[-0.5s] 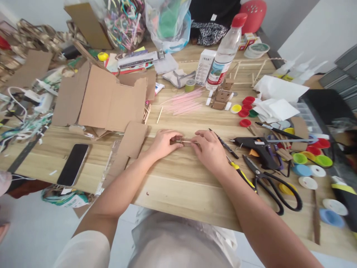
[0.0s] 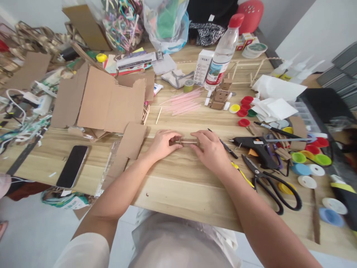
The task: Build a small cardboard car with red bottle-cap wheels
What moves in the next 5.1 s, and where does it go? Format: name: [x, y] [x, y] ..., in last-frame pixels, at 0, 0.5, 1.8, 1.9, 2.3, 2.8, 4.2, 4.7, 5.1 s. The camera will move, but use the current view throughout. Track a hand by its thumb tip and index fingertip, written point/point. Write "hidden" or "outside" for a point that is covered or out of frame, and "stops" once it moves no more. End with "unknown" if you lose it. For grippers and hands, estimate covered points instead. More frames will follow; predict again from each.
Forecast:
left hand: [180, 147]/[182, 138] [180, 146]/[181, 139] [176, 141]/[178, 143] stops
right hand: [192, 143]/[187, 137] [195, 144]/[191, 138] [199, 142]/[194, 144] [198, 142]/[194, 144] [198, 142]/[193, 145] [198, 142]/[193, 146] [196, 142]/[193, 147] [191, 146]/[188, 139] [191, 145]/[189, 141]

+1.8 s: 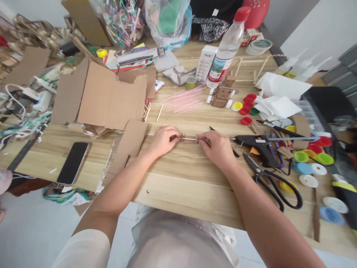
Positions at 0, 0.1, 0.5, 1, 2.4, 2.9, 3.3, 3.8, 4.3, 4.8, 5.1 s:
right hand: [200, 140]/[195, 142] [199, 140]/[195, 142] [199, 140]/[194, 143] [199, 140]/[194, 144] [197, 140]/[194, 145] [192, 144]/[189, 136] [192, 143]/[190, 139] [198, 144]/[193, 136] [200, 144]/[190, 136] [194, 150]/[183, 144] [199, 143]/[192, 139]

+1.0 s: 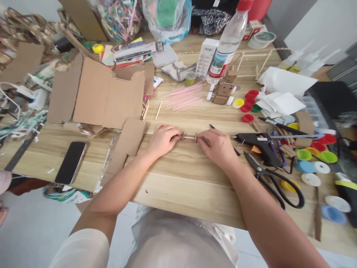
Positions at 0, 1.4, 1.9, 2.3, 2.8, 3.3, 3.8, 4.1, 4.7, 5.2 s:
right hand: [199, 138]/[194, 143] [197, 138]/[194, 143] [191, 142]/[188, 135] [192, 141]/[190, 137] [198, 143]/[193, 134] [199, 143]/[189, 134] [193, 148]/[182, 142] [199, 142]/[191, 137] [198, 140]/[194, 143] [198, 147]/[189, 135]

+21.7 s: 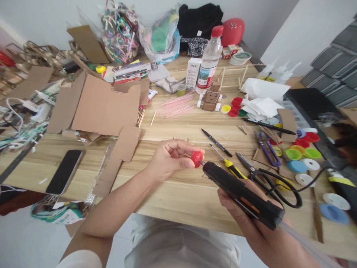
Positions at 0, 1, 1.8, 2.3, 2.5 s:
right hand: [222, 195]/[217, 194] [221, 192]/[218, 199] [223, 190]/[219, 192] [228, 195]/[230, 207] [223, 194]/[220, 195]

